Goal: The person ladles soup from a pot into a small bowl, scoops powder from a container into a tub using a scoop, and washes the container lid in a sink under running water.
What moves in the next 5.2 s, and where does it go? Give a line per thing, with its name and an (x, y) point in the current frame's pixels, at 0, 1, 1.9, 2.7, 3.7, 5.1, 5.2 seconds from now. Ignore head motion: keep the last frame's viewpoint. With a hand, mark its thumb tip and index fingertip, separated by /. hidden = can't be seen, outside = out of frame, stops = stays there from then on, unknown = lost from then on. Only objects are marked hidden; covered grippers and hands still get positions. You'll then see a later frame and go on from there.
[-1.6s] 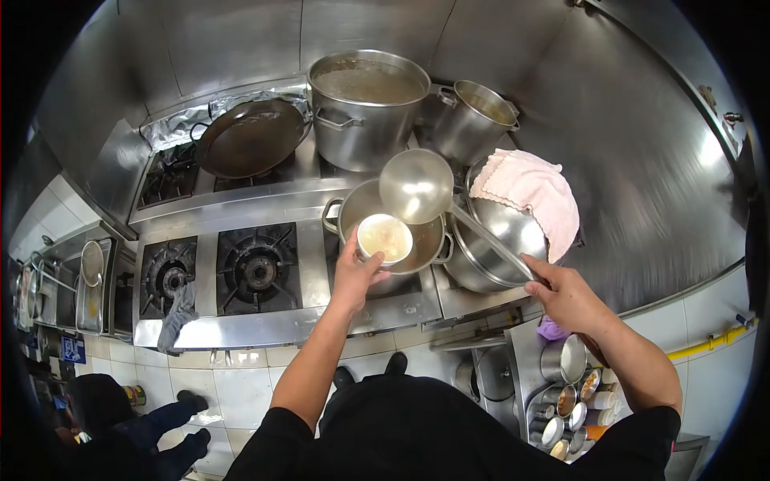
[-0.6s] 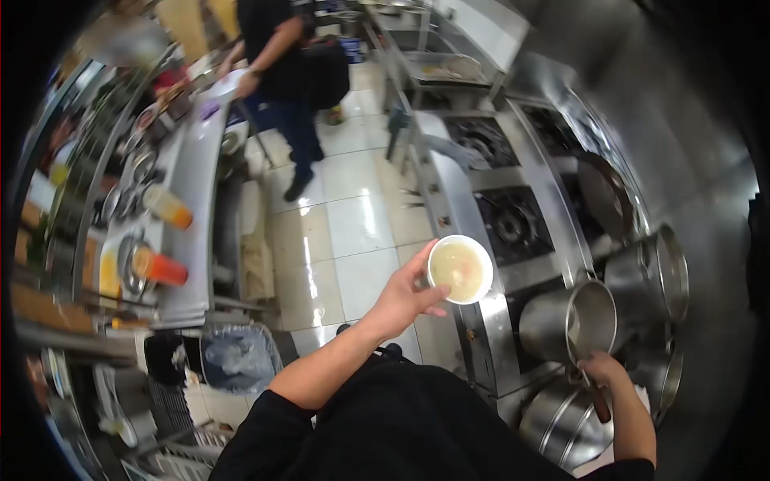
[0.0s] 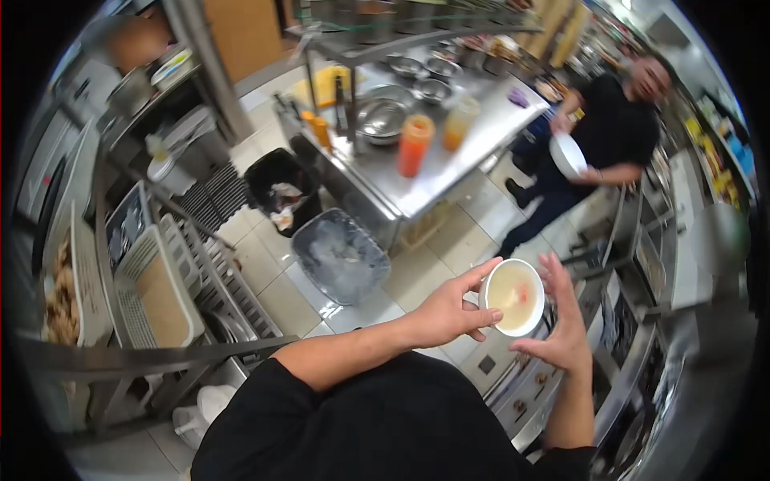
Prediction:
small white soup bowl: (513, 297) (196, 123) (185, 70) (234, 76) (212, 71) (244, 21) (255, 14)
left hand: (502, 314)/(499, 260) (191, 164)/(207, 154) (190, 135)/(199, 135) (173, 145)/(175, 147) (180, 180)/(181, 185) (226, 81)/(227, 84) (227, 91)/(225, 95)
right hand: (514, 347)/(552, 258) (210, 154)/(186, 98) (175, 89)/(180, 56) (233, 94)/(236, 61) (207, 85)/(215, 60) (238, 29)/(245, 16) (249, 22)/(256, 10)

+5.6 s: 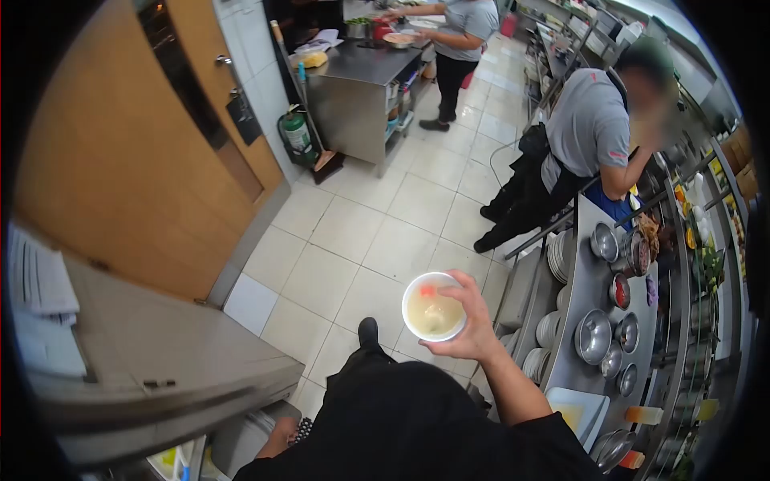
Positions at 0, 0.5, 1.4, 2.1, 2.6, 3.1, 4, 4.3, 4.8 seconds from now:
small white soup bowl: (434, 307) (470, 144) (507, 50) (532, 43) (543, 36) (537, 26) (532, 15) (531, 11) (533, 6)
left hand: (300, 419)/(298, 425) (356, 180)/(353, 184) (415, 98)/(413, 100) (438, 100)/(436, 101) (476, 83)/(474, 84) (484, 71)/(482, 72) (498, 49)/(495, 51) (510, 27)/(508, 28) (530, 6)/(529, 5)
right hand: (427, 340)/(440, 293) (463, 164)/(475, 134) (500, 56)/(512, 47) (528, 47)/(536, 42) (540, 39)/(545, 35) (536, 29)/(538, 25) (532, 17)/(533, 13) (531, 13)/(532, 10) (534, 7)/(534, 4)

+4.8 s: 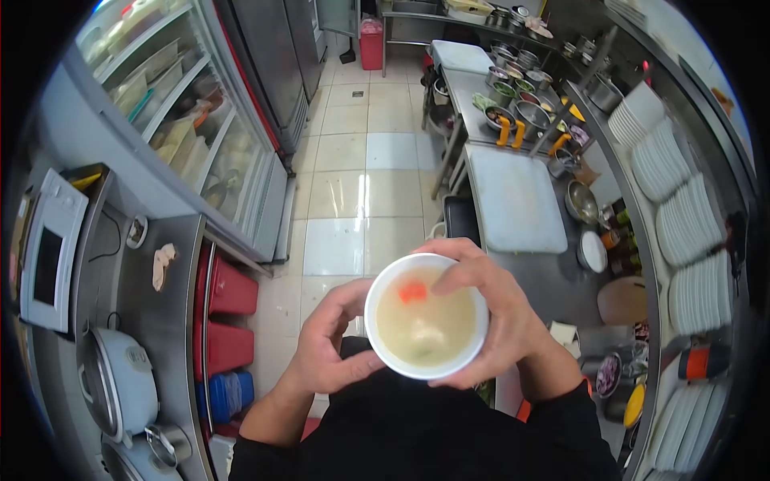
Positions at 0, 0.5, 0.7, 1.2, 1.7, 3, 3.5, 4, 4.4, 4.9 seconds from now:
small white soup bowl: (426, 316) (414, 93) (422, 52) (431, 10) outside (472, 28) (467, 2) outside stops
left hand: (388, 361)/(375, 284) (369, 116)/(369, 83) (390, 56)/(388, 46) (414, 7)/outside outside (459, 23)/(471, 23) (455, 1)/(469, 2) outside stops
right hand: (438, 374)/(434, 294) (406, 61)/(415, 33) (420, 29)/(426, 11) outside outside (461, 22)/(478, 17) outside outside stops

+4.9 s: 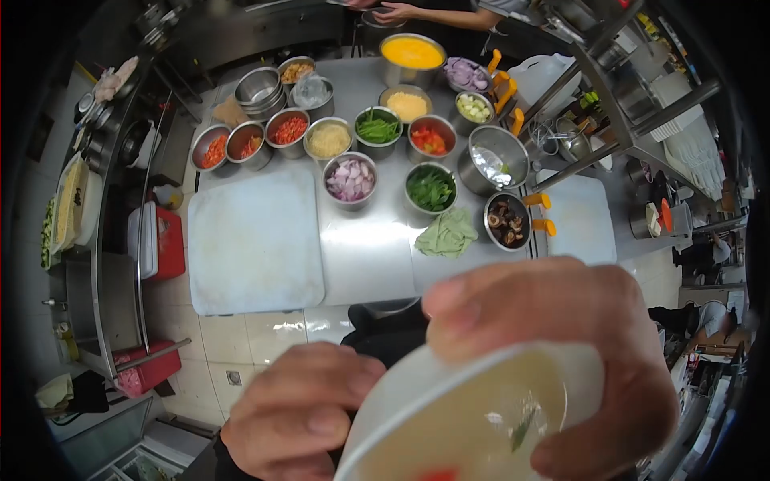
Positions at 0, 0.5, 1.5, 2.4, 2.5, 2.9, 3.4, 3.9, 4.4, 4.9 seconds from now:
small white soup bowl: (467, 418) (368, 264) (358, 237) (358, 237) hidden hidden hidden hidden hidden hidden
left hand: (366, 480)/(300, 373) (265, 324)/(253, 292) (545, 348)/(552, 327) (698, 409)/(698, 408) (706, 391)/(706, 390) (712, 371)/(712, 373) (720, 356)/(720, 358) (721, 323)/(719, 323) (700, 296)/(698, 295) (701, 254)/(699, 253)
right hand: outside/(579, 444) (367, 299)/(377, 259) (504, 369)/(512, 357) (588, 349)/(588, 344) (598, 347)/(597, 344) (551, 414)/(545, 418) (619, 370)/(615, 372) (666, 325)/(664, 324) (681, 306)/(680, 306) (705, 253)/(704, 251)

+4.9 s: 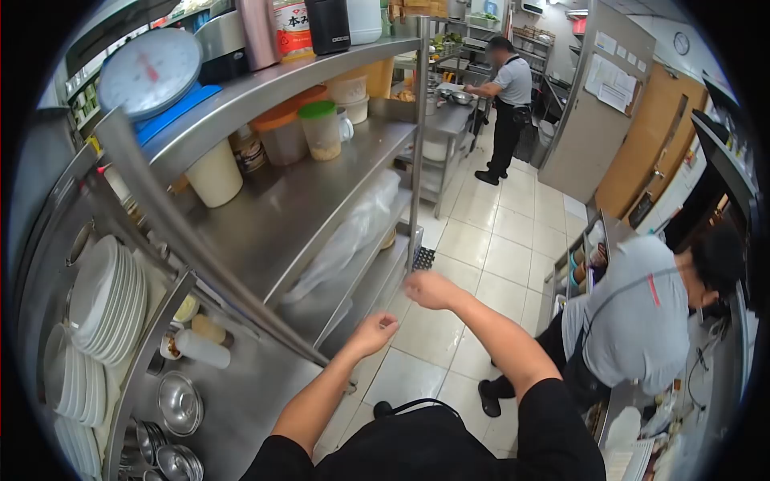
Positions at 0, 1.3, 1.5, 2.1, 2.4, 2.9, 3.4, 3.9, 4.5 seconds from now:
large clear plastic bag: (357, 231) (379, 207) (379, 207) (375, 208) (369, 222) (373, 214) (376, 214) (381, 206) (382, 205)
left hand: (397, 326)/(395, 322) (381, 212)/(377, 211) (385, 211)/(379, 211) (386, 207)/(382, 204) (348, 237)/(345, 230) (402, 227)/(400, 222) (387, 217)/(385, 209) (388, 207)/(385, 200) (393, 204)/(390, 204)
right hand: (410, 293)/(407, 287) (388, 206)/(386, 202) (385, 211)/(385, 206) (395, 214)/(390, 212) (403, 194)/(399, 192) (400, 205)/(390, 195) (400, 212)/(397, 207) (397, 205)/(394, 202) (400, 201)/(397, 200)

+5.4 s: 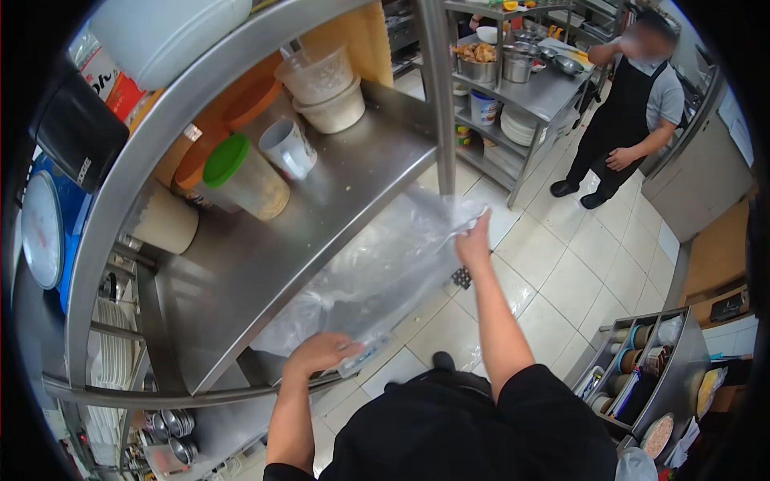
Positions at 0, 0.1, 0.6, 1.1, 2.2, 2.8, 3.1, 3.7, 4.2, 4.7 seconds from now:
large clear plastic bag: (385, 271) (377, 279) (368, 275) (372, 279) (323, 313) (323, 313) (323, 313) hidden hidden hidden
rectangular plastic container of white powder: hidden hidden hidden (373, 254) (332, 432) (243, 447) (223, 444) (219, 478) outside outside
left hand: (361, 345)/(352, 336) (352, 351)/(348, 347) (347, 298)/(335, 282) (320, 308)/(315, 284) (285, 419)/(287, 411) (222, 445)/(223, 440) (212, 454)/(215, 449) outside outside outside
right hand: (453, 232)/(466, 215) (452, 236)/(465, 224) (386, 269)/(383, 268) (393, 266)/(391, 264) (398, 476)/(403, 453) (273, 470)/(273, 458) (251, 460)/(250, 452) (225, 466)/(222, 459) outside (181, 480)/(174, 475)

